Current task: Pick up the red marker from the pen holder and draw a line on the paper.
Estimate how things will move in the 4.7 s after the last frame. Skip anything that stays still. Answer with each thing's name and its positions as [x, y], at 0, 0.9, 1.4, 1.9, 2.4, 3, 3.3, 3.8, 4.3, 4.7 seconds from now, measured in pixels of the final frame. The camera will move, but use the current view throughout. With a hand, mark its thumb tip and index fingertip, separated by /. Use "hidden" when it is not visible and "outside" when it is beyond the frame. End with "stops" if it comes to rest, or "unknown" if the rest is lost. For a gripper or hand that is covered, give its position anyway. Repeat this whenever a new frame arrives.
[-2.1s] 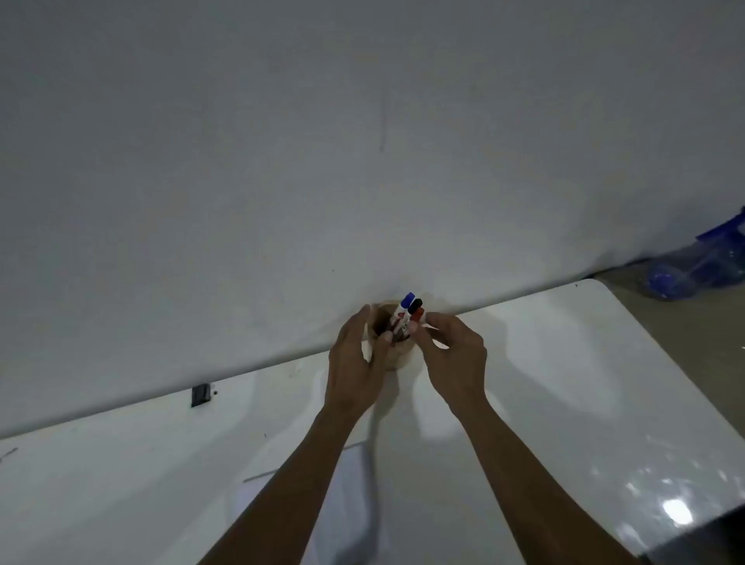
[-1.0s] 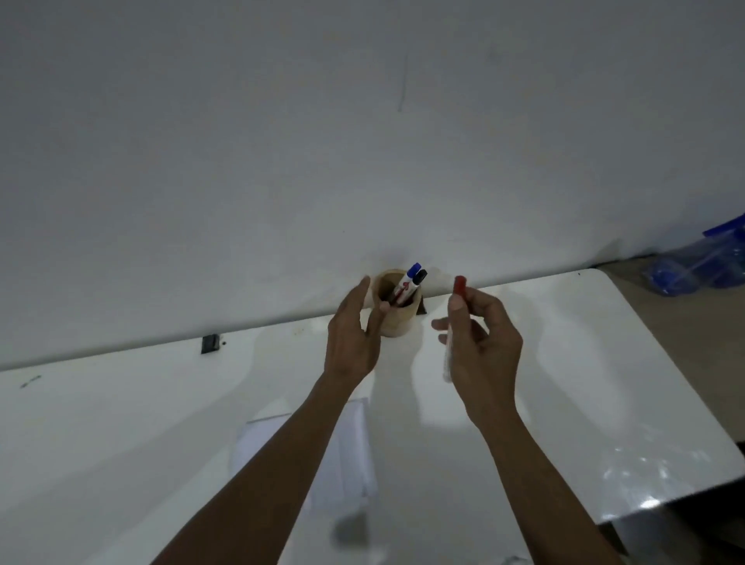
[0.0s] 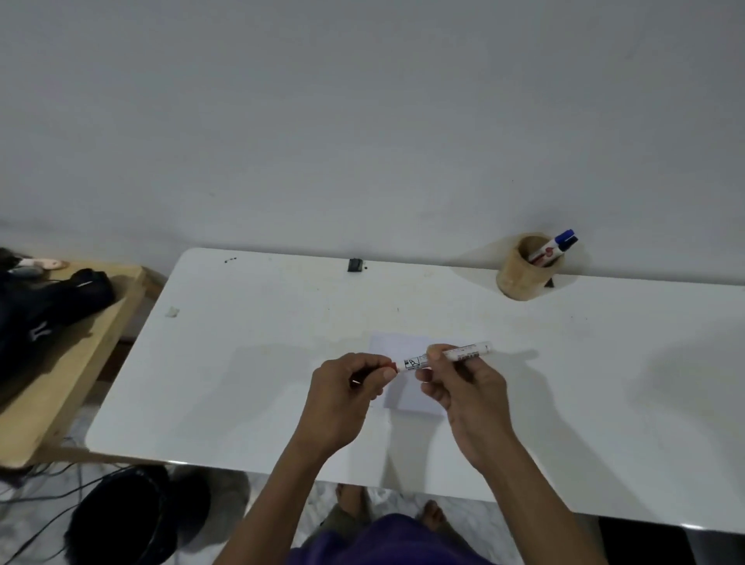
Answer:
red marker: [442, 358] [432, 329] [434, 342] [419, 334] [419, 335] [419, 337] [422, 326] [423, 329] [409, 314] [390, 320]
red marker cap: [391, 369] [351, 330] [335, 313] [335, 313] [335, 313] [335, 313] [335, 313] [335, 310] [336, 306] [335, 314]
left hand: [389, 372]/[393, 368] [328, 313]/[329, 317] [354, 359]/[348, 337] [380, 390]/[374, 361] [379, 390]/[373, 358] [380, 389]/[372, 357] [379, 384]/[372, 356] [335, 318]/[332, 316] [332, 308]/[340, 304] [327, 313]/[343, 311]
right hand: [432, 355]/[427, 352] [423, 320]/[421, 324] [407, 339]/[416, 334] [394, 334]/[403, 334] [392, 333]/[402, 334] [392, 338]/[402, 340] [396, 327]/[408, 324] [398, 330]/[409, 324] [396, 305]/[393, 310] [372, 310]/[371, 316]

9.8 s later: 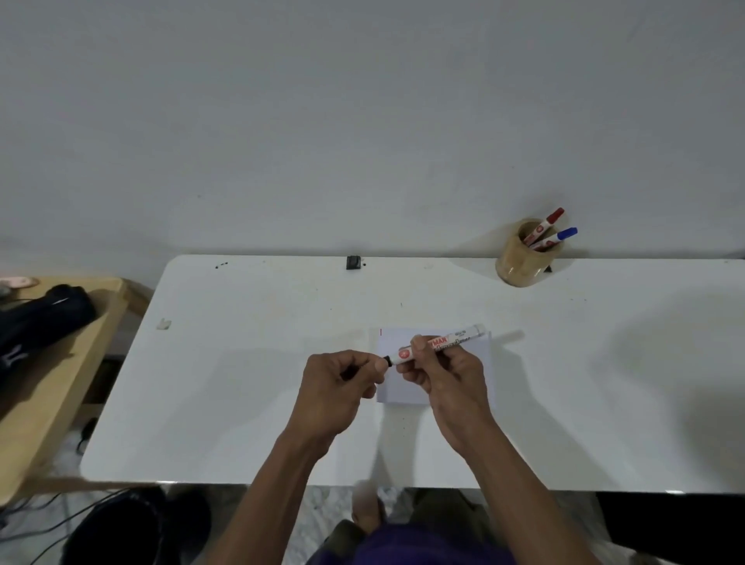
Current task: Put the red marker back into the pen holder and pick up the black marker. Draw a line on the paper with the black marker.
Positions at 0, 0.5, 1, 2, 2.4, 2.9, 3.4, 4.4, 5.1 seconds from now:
black marker: [435, 345] [451, 315] [452, 328] [424, 329] [421, 334] [424, 333] [441, 311] [432, 312] [421, 334]
black marker cap: [387, 362] [337, 311] [338, 314] [338, 314] [338, 314] [338, 314] [338, 314] [364, 312] [361, 333]
left hand: [382, 361]/[385, 372] [342, 314]/[338, 317] [342, 319]/[325, 304] [383, 382]/[378, 351] [380, 388]/[375, 356] [383, 385]/[377, 353] [380, 375]/[373, 346] [356, 307]/[373, 313] [357, 331]/[375, 330]
right hand: [417, 340]/[407, 349] [435, 311]/[428, 316] [425, 330]/[433, 330] [398, 328]/[407, 328] [395, 332]/[404, 334] [397, 334]/[406, 335] [413, 312]/[427, 308] [417, 306]/[413, 310] [402, 329]/[398, 333]

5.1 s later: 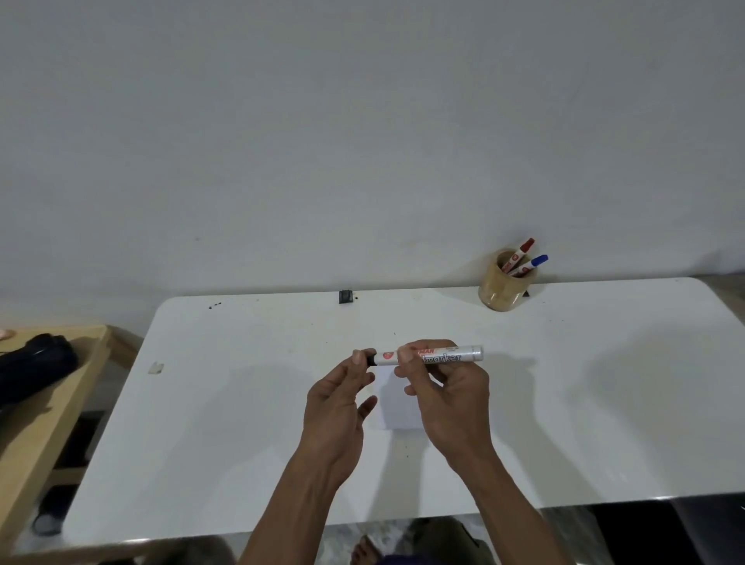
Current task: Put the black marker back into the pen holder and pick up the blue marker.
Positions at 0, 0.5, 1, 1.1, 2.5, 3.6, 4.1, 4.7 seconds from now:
black marker: [425, 355] [459, 347] [533, 302] [548, 271] [528, 262] stops
blue marker: [529, 267] [529, 267] [529, 267] [529, 267] [531, 270] [580, 253] [441, 379] [431, 383]
black marker cap: [369, 358] [409, 346] [530, 268] [551, 255] [536, 253] stops
blue marker cap: [539, 260] [539, 260] [539, 260] [539, 260] [539, 266] [576, 239] [427, 371] [379, 402]
left hand: [364, 356]/[380, 355] [401, 345]/[413, 346] [525, 274]/[523, 278] [533, 266]/[522, 268] [537, 270]/[535, 235] [509, 278]/[483, 256] [413, 361]/[421, 364] [381, 406]/[386, 408]
right hand: [406, 351]/[403, 355] [470, 346]/[485, 337] [516, 310]/[518, 282] [539, 286]/[555, 243] [526, 269]/[540, 259] [571, 243]/[587, 239] [431, 386]/[439, 371] [405, 382]/[401, 388]

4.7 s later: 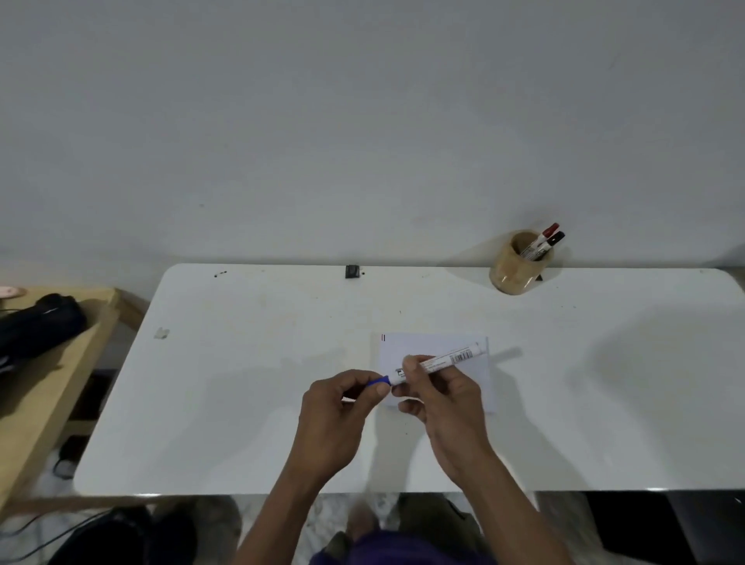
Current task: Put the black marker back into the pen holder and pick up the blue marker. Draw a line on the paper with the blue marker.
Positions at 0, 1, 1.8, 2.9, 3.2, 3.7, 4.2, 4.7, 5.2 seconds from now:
blue marker: [434, 365] [457, 330] [429, 336] [428, 343] [428, 341] [448, 318] [459, 314] [444, 331] [446, 347]
blue marker cap: [380, 381] [341, 321] [344, 323] [344, 323] [344, 323] [344, 323] [362, 322] [372, 333] [389, 357]
left hand: [382, 385]/[387, 387] [342, 322]/[337, 324] [386, 384]/[380, 358] [387, 384]/[379, 356] [387, 385]/[379, 356] [355, 325]/[339, 310] [354, 317]/[358, 322] [366, 330]/[379, 335] [386, 352]/[400, 354]
right hand: [408, 363]/[403, 369] [430, 329]/[436, 329] [403, 332]/[413, 333] [401, 339]/[411, 342] [402, 338]/[411, 339] [420, 317]/[425, 309] [439, 309]/[441, 305] [421, 328]/[420, 330] [420, 347]/[421, 346]

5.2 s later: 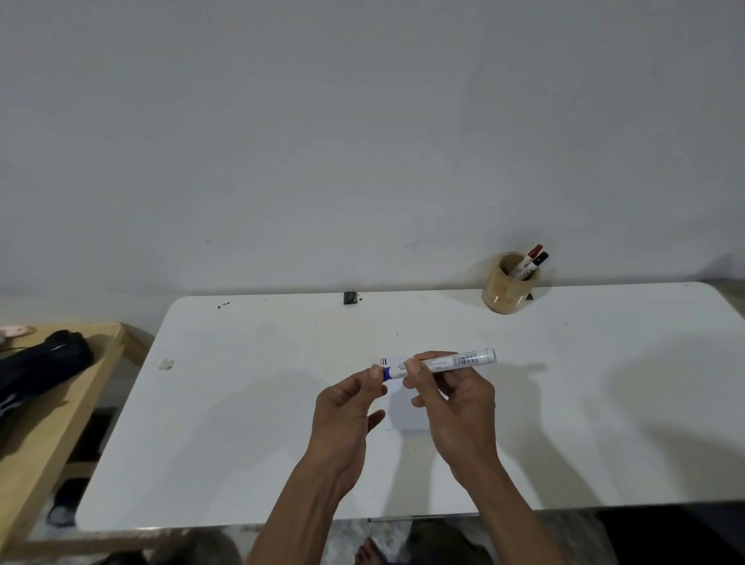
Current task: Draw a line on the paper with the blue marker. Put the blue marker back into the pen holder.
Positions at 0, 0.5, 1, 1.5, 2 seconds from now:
blue marker: [439, 363] [456, 350] [557, 282] [542, 239] [527, 257]
blue marker cap: [385, 374] [418, 349] [564, 266] [555, 225] [531, 248]
left hand: [381, 369]/[396, 372] [408, 345]/[416, 348] [521, 280]/[512, 285] [541, 280]/[499, 256] [533, 282]/[520, 251]
right hand: [414, 364]/[414, 363] [462, 355]/[480, 321] [555, 283]/[576, 244] [547, 234]/[555, 216] [522, 256]/[532, 241]

